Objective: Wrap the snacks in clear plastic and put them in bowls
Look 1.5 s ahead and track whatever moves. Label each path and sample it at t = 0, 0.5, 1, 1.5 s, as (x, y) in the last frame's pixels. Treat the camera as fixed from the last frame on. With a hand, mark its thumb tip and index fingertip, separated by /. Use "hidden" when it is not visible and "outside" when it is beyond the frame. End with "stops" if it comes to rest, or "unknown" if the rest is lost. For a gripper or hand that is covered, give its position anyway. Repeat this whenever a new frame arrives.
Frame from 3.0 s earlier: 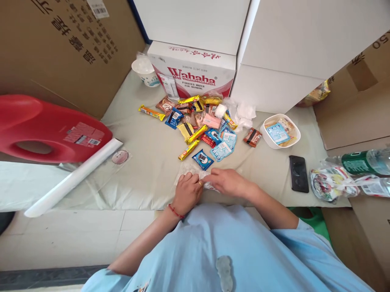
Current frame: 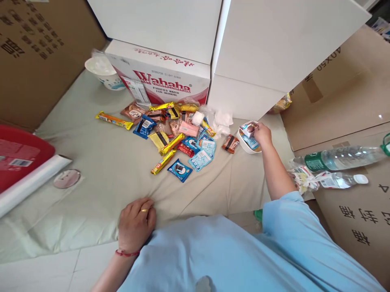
crumpled piece of clear plastic: (222, 127) (222, 127) (217, 151) (193, 190)
left hand: (150, 206)/(154, 203) (150, 207)/(154, 205) (148, 212)/(154, 209) (188, 188)/(185, 188)
right hand: (254, 126)/(252, 126) (252, 123)/(250, 118) (219, 156)/(221, 156) (204, 185)/(205, 185)

